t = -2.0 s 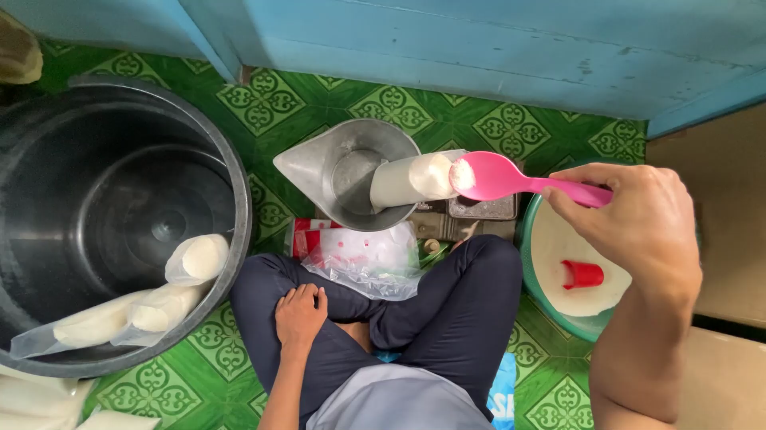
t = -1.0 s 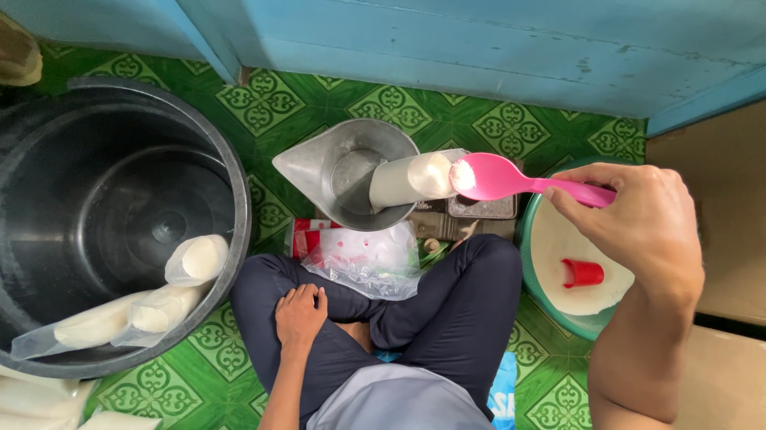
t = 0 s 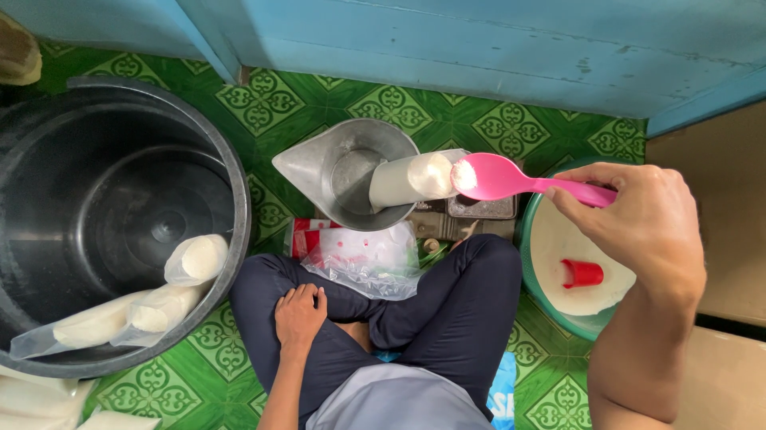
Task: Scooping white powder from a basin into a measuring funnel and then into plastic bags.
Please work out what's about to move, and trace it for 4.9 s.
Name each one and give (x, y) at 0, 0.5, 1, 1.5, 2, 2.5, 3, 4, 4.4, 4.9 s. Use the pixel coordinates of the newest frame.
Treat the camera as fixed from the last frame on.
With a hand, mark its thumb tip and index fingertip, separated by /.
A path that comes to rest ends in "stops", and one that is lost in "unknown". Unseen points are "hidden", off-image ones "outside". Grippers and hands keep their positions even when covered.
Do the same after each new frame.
pink plastic spoon: (525, 184) (525, 184) (560, 194) (623, 254) (580, 275) (563, 252) (567, 264) (567, 264) (567, 264) hidden
filled plastic bag of white powder: (412, 179) (412, 179) (412, 179) (412, 179) (412, 179) (412, 179) (412, 179) (438, 182) (425, 179) (373, 166)
left hand: (317, 289)/(310, 298) (316, 290)/(310, 298) (319, 290)/(312, 299) (324, 294)/(318, 307) (324, 300)/(315, 309) (338, 295)/(333, 303) (393, 247)/(380, 217) (418, 172)/(406, 191) (392, 174)/(384, 185) (315, 152)/(308, 180)
right hand: (561, 192)/(575, 182) (562, 192)/(574, 182) (601, 209)/(612, 190) (654, 276)/(657, 268) (590, 290)/(592, 282) (572, 241)/(567, 256) (577, 219)/(594, 207) (466, 166)/(482, 197) (456, 169)/(467, 186) (412, 124)/(447, 168)

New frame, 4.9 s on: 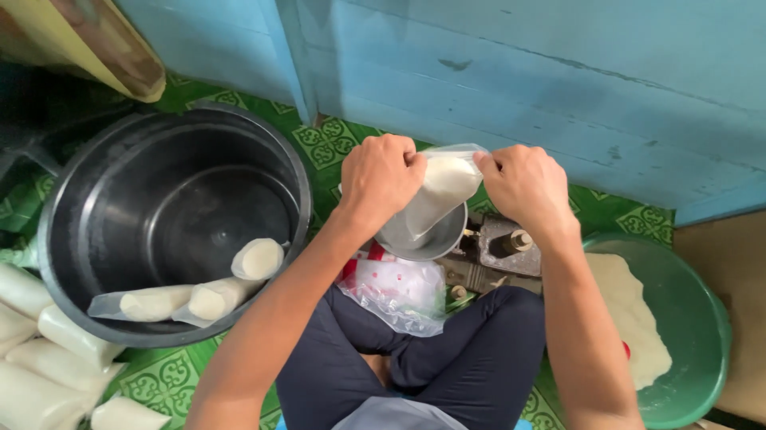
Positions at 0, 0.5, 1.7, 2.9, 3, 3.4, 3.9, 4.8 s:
filled plastic bag of white powder: (440, 186) (376, 185) (282, 195) (282, 191) (282, 193) (281, 193) (274, 187) (274, 187)
left hand: (412, 159)/(400, 178) (310, 152)/(291, 183) (252, 186)/(251, 198) (255, 195)/(255, 207) (256, 195)/(253, 208) (260, 194)/(252, 208) (246, 194)/(226, 159) (286, 386)/(283, 372)
right hand: (486, 153)/(508, 191) (417, 147)/(444, 184) (302, 191)/(317, 205) (299, 175)/(300, 179) (299, 176)/(300, 179) (290, 184)/(294, 172) (293, 175)/(278, 143) (309, 236)/(305, 223)

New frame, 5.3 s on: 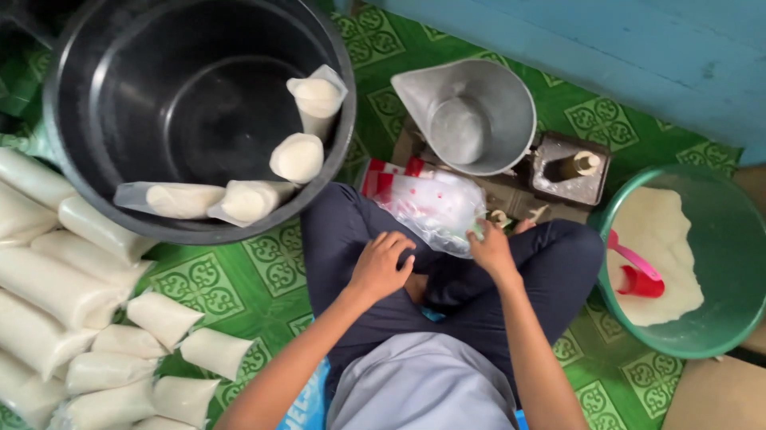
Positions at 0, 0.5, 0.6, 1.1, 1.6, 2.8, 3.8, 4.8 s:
clear plastic bag: (436, 227) (452, 235) (464, 235) (467, 250) (487, 246) (613, 282) (633, 290) (687, 252)
red plastic cup: (642, 283) (642, 283) (642, 283) (642, 283) (642, 283) (642, 283) (646, 293) outside
left hand: (410, 261)/(413, 249) (443, 241)/(451, 228) (445, 237)/(449, 226) (400, 237)/(392, 235) (514, 276)/(497, 257) (603, 303)/(633, 296) (638, 324)/(654, 308) (725, 285)/(743, 257)
right hand: (469, 233)/(478, 222) (466, 239)/(460, 237) (489, 238)/(479, 228) (551, 245)/(547, 220) (505, 253)/(518, 239) (686, 309)/(686, 305) (628, 296)/(648, 287) outside/(765, 313)

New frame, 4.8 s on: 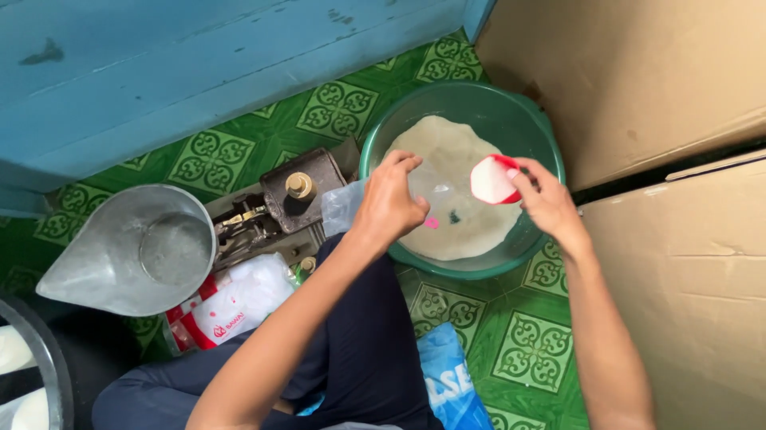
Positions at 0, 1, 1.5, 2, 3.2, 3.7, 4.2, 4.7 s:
clear plastic bag: (365, 205) (369, 189) (398, 198) (405, 192) (418, 131) (421, 130) (432, 130) (446, 134)
red plastic cup: (498, 179) (480, 144) (468, 120) (458, 93) (483, 156) (452, 220) (467, 203) (513, 137)
left hand: (420, 200)/(419, 160) (449, 170)/(445, 135) (442, 153)/(442, 116) (434, 133)/(439, 108) (405, 147)/(408, 101) (408, 146)/(411, 100) (418, 144)/(420, 102) (432, 151)/(432, 106)
right hand: (509, 173)/(508, 164) (466, 132)/(498, 130) (443, 117)/(493, 99) (442, 108)/(493, 83) (491, 179)/(481, 160) (444, 233)/(453, 215) (480, 198)/(473, 188) (534, 127)/(528, 123)

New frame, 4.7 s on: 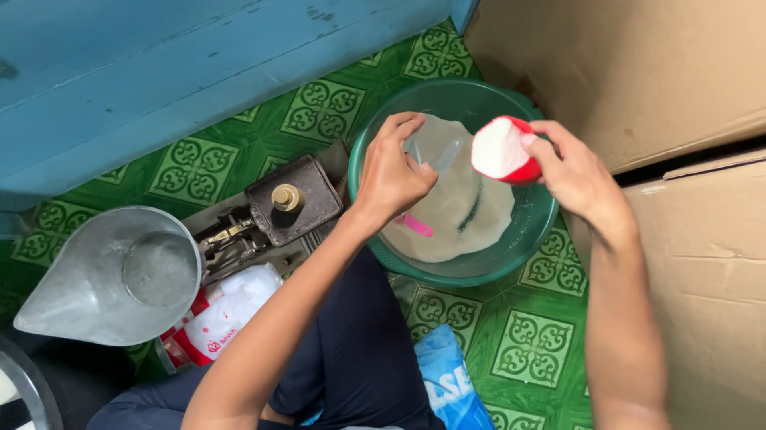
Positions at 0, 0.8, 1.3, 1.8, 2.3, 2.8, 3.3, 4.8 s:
clear plastic bag: (437, 150) (433, 150) (416, 152) (429, 146) (420, 143) (409, 162) (407, 156) (439, 150)
red plastic cup: (507, 150) (469, 138) (452, 119) (475, 118) (474, 161) (429, 137) (431, 211) (486, 144)
left hand: (422, 170)/(421, 122) (436, 169)/(433, 120) (434, 156)/(438, 125) (421, 159)/(424, 123) (408, 167)/(408, 115) (395, 183)/(397, 131) (393, 176)/(394, 124) (436, 168)/(443, 125)
right hand: (528, 140)/(522, 133) (447, 130)/(494, 119) (438, 134)/(482, 119) (452, 119)/(497, 93) (469, 161)/(492, 140) (426, 160)/(427, 123) (438, 226)/(431, 200) (479, 128)/(505, 121)

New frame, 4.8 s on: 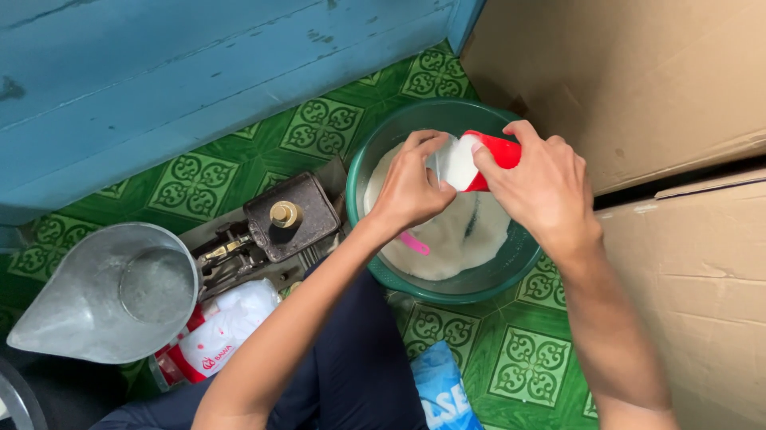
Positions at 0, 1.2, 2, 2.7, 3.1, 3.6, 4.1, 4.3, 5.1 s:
clear plastic bag: (440, 165) (432, 172) (432, 165) (429, 165) (430, 168) (430, 168) (427, 169) (425, 169) (423, 174)
red plastic cup: (487, 160) (471, 140) (475, 159) (437, 233) (439, 245) (494, 191) (475, 166) (469, 163) (468, 149)
left hand: (437, 183)/(444, 140) (436, 179)/(446, 141) (420, 186)/(419, 138) (420, 186)/(419, 137) (418, 186)/(419, 139) (419, 191)/(419, 141) (425, 192)/(429, 146) (428, 192)/(430, 146) (423, 187)/(435, 146)
right hand: (481, 145)/(506, 137) (443, 153)/(495, 120) (465, 175)/(472, 147) (438, 251)/(435, 230) (439, 241)/(438, 231) (512, 183)/(504, 173) (470, 146)/(485, 149) (456, 158)/(488, 147) (439, 167)/(475, 126)

